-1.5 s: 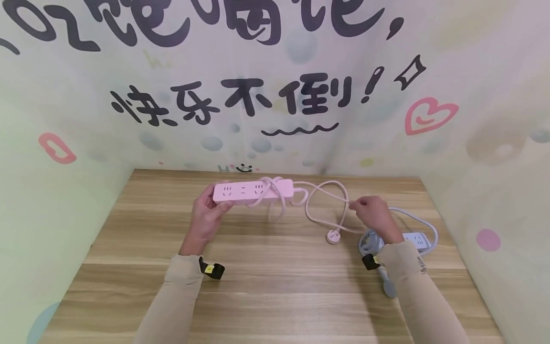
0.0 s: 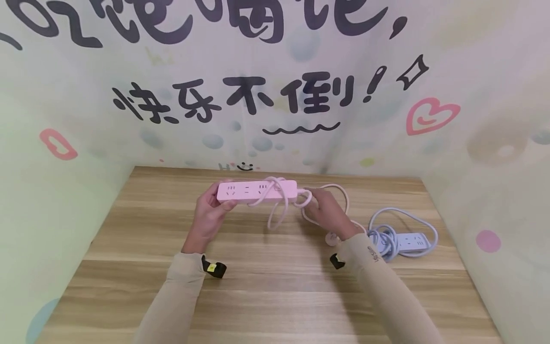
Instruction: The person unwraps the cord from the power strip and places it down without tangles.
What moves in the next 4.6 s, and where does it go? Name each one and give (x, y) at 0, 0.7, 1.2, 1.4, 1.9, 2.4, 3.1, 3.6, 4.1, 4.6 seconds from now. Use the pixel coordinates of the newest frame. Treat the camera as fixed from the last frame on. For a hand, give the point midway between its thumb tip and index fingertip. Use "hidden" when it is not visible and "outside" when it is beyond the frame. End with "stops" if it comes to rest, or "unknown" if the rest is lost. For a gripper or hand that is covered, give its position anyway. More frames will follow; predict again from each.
right hand: (299, 197) (285, 207) (283, 220) (283, 225) (294, 221) (311, 182) (323, 168) (312, 180) (298, 206) (290, 228)

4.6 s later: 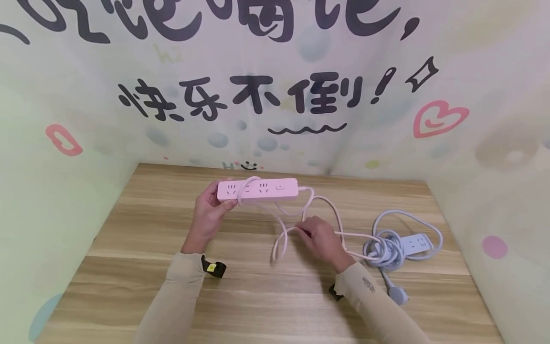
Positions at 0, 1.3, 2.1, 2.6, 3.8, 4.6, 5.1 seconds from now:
pink power strip with cord: (257, 189) (264, 194) (244, 186) (233, 186) (249, 204) (256, 212) (257, 221)
left hand: (235, 191) (240, 194) (222, 191) (215, 192) (234, 214) (241, 216) (310, 220)
right hand: (294, 229) (329, 174) (327, 181) (320, 190) (299, 221) (308, 225) (403, 202)

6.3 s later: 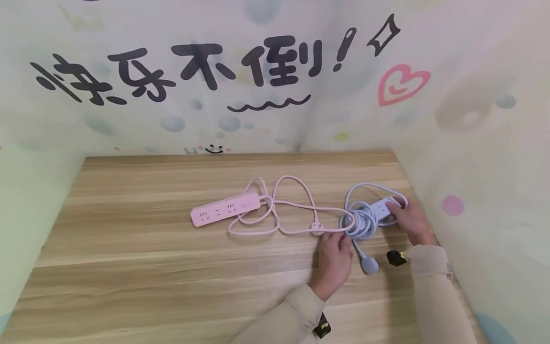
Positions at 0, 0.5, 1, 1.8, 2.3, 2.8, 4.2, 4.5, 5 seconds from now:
blue power strip with cord: (372, 214) (374, 217) (384, 240) (362, 230) (293, 222) (258, 209) (242, 203) (248, 209) (250, 211)
left hand: (348, 235) (351, 231) (361, 243) (328, 229) (260, 217) (220, 207) (208, 202) (215, 206) (218, 207)
right hand: (387, 200) (389, 204) (404, 228) (400, 222) (342, 207) (302, 201) (301, 197) (301, 189) (306, 180)

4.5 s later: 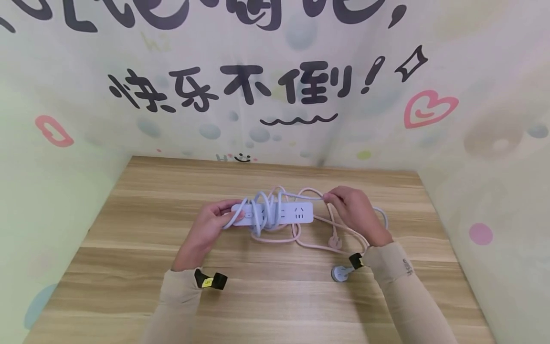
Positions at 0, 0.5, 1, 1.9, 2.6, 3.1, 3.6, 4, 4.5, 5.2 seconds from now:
blue power strip with cord: (272, 213) (275, 215) (272, 209) (256, 192) (258, 195) (263, 199) (269, 210) (273, 216) (272, 214) (264, 202)
left hand: (242, 208) (245, 209) (243, 204) (225, 192) (227, 194) (232, 198) (237, 206) (242, 210) (241, 208) (234, 198)
right hand: (323, 199) (329, 190) (335, 201) (331, 226) (326, 218) (326, 214) (331, 195) (342, 181) (358, 175) (379, 187)

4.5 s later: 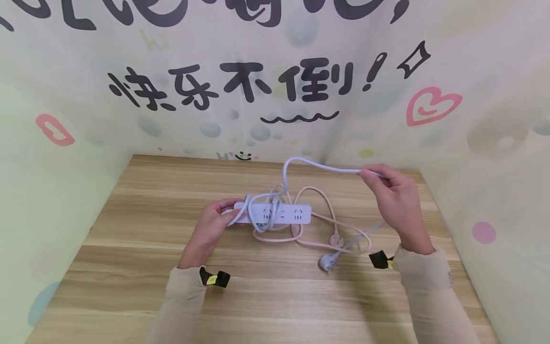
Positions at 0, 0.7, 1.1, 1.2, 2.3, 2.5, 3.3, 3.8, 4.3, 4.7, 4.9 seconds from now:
blue power strip with cord: (272, 213) (265, 201) (254, 188) (253, 187) (246, 187) (251, 197) (257, 204) (259, 204) (260, 206) (262, 208) (264, 210)
left hand: (242, 206) (234, 197) (226, 191) (224, 189) (217, 189) (222, 195) (227, 201) (227, 201) (228, 201) (229, 203) (231, 205)
right hand: (360, 174) (381, 186) (387, 198) (385, 203) (376, 201) (376, 195) (338, 180) (307, 200) (309, 203) (311, 199) (312, 195)

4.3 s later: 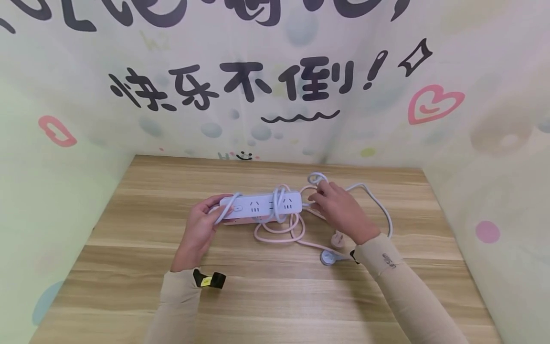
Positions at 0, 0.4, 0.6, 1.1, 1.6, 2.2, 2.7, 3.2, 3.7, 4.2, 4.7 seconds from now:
blue power strip with cord: (261, 205) (263, 207) (265, 210) (267, 209) (258, 198) (247, 189) (253, 194) (269, 211) (274, 218) (272, 220) (265, 202)
left hand: (229, 201) (230, 203) (232, 205) (236, 204) (227, 196) (217, 190) (221, 193) (237, 205) (241, 209) (242, 210) (235, 198)
right hand: (310, 203) (312, 199) (312, 194) (321, 184) (329, 201) (322, 220) (326, 210) (328, 200) (331, 183) (348, 166) (359, 176)

